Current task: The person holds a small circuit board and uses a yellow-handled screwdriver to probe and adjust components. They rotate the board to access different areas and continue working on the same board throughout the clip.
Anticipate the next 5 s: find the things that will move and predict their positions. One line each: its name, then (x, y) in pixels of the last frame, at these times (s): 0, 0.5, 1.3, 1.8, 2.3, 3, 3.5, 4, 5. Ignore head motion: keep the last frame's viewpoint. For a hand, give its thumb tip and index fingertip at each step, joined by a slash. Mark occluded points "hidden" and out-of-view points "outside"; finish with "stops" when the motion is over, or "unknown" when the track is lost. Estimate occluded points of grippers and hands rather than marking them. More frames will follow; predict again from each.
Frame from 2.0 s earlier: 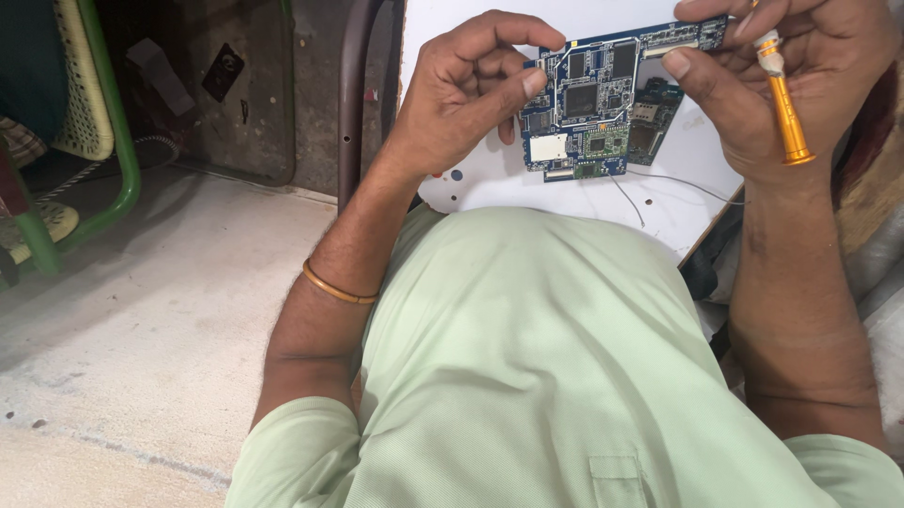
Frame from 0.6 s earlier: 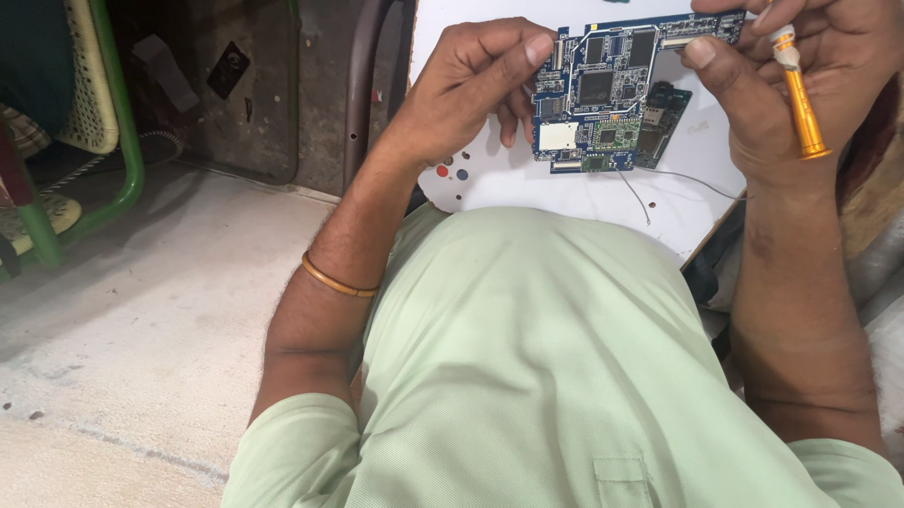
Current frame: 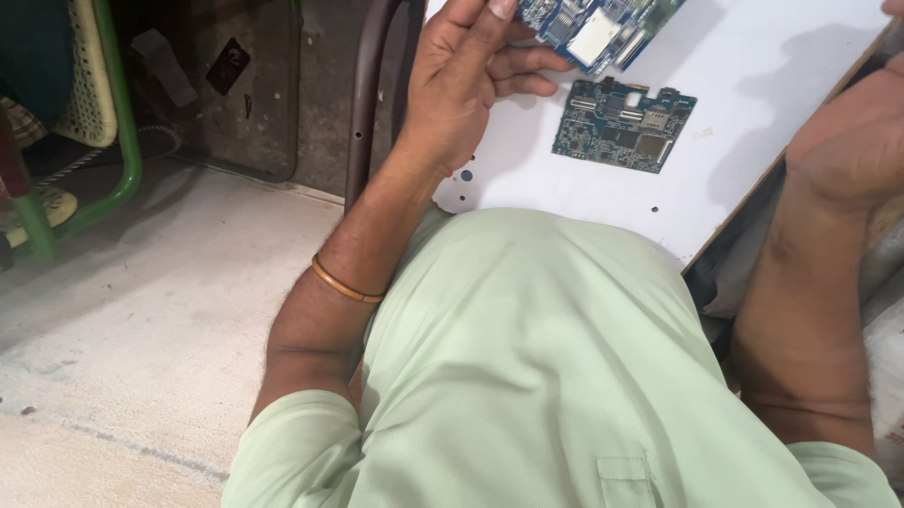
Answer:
large blue circuit board: (593, 17) (631, 19) (632, 20) (641, 21) (598, 15) (595, 12) (594, 12) (595, 12) (598, 20)
yellow-handled screwdriver: (743, 125) (675, 158) (641, 132) (639, 128) (767, 102) (746, 100) (754, 96) (755, 96) (789, 91)
left hand: (499, 10)/(539, 6) (552, 60)/(568, 22) (570, 79)/(572, 9) (563, 74)/(571, 11) (520, 36)/(540, 1) (527, 35)/outside (529, 35)/outside (528, 36)/outside (530, 35)/outside
right hand: (871, 55)/(852, 39) (616, 123)/(656, 114) (606, 108)/(624, 94) (605, 102)/(625, 93) (721, 72)/(759, 55) (712, 70)/(720, 56) (711, 64)/(722, 58) (711, 66)/(726, 59) (742, 58)/(740, 59)

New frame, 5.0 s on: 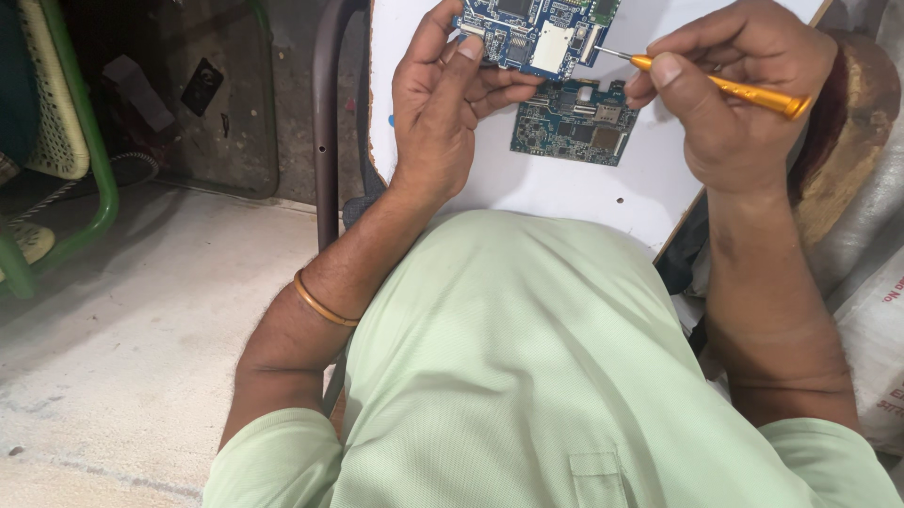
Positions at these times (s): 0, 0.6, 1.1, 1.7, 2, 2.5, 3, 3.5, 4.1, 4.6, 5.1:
large blue circuit board: (534, 25) (537, 28) (555, 66) (561, 60) (562, 57) (558, 63) (540, 31) (549, 33) (556, 42) stops
yellow-handled screwdriver: (718, 83) (746, 63) (821, 55) (747, 65) (789, 56) (824, 60) (788, 62) (750, 64) (748, 78) (751, 74) (755, 73)
left hand: (469, 45)/outside (471, 50)/outside (479, 78)/(506, 21) (488, 73)/(508, 19) (487, 73)/(506, 22) (483, 70)/(506, 25) (463, 50)/(481, 1) (471, 51)/(485, 1) (482, 60)/(494, 6) (485, 64)/(497, 8) (488, 67)/(500, 12)
right hand: (669, 55)/(670, 55) (707, 43)/(704, 52) (768, 8)/(767, 4) (665, 56)/(691, 33) (702, 30)/(723, 10) (741, 10)/outside outside/(858, 21) (647, 61)/(698, 39) (654, 74)/(700, 53) (670, 65)/(706, 47) (681, 56)/(711, 47)

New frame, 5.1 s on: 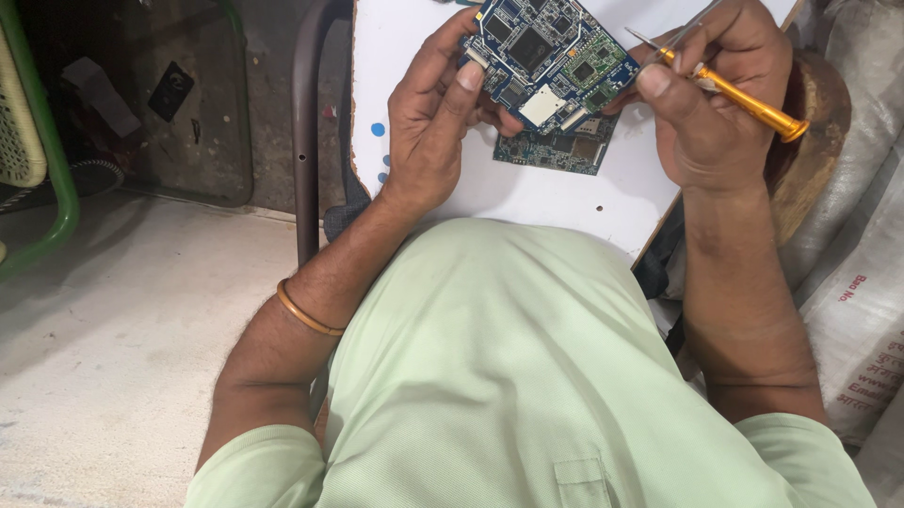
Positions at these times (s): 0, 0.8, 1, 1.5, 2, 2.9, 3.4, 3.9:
yellow-handled screwdriver: (726, 87) (736, 81) (740, 79) (736, 84) (745, 77) (746, 76) (745, 81) (730, 80)
right hand: (656, 70)/(684, 62) (666, 51)/(693, 46) (669, 45)/(697, 40) (639, 69)/(693, 48) (667, 49)/(709, 40) (656, 53)/(706, 39) (640, 74)/(701, 48) (625, 91)/(677, 51)

